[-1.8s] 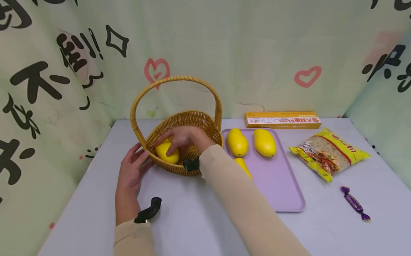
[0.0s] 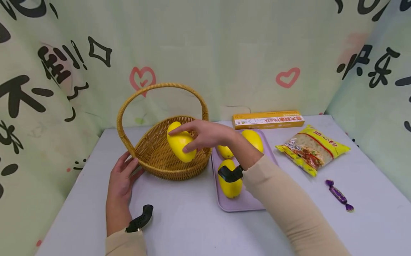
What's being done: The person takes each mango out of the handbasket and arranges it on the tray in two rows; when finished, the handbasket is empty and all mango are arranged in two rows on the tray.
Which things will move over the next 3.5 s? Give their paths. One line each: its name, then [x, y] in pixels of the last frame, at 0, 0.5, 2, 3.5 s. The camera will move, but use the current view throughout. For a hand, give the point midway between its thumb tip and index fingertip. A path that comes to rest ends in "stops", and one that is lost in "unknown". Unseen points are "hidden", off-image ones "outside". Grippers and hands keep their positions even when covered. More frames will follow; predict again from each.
yellow mango: [181, 142] [194, 146] [246, 164] [262, 178]
right hand: [183, 142] [197, 148] [249, 163] [264, 174]

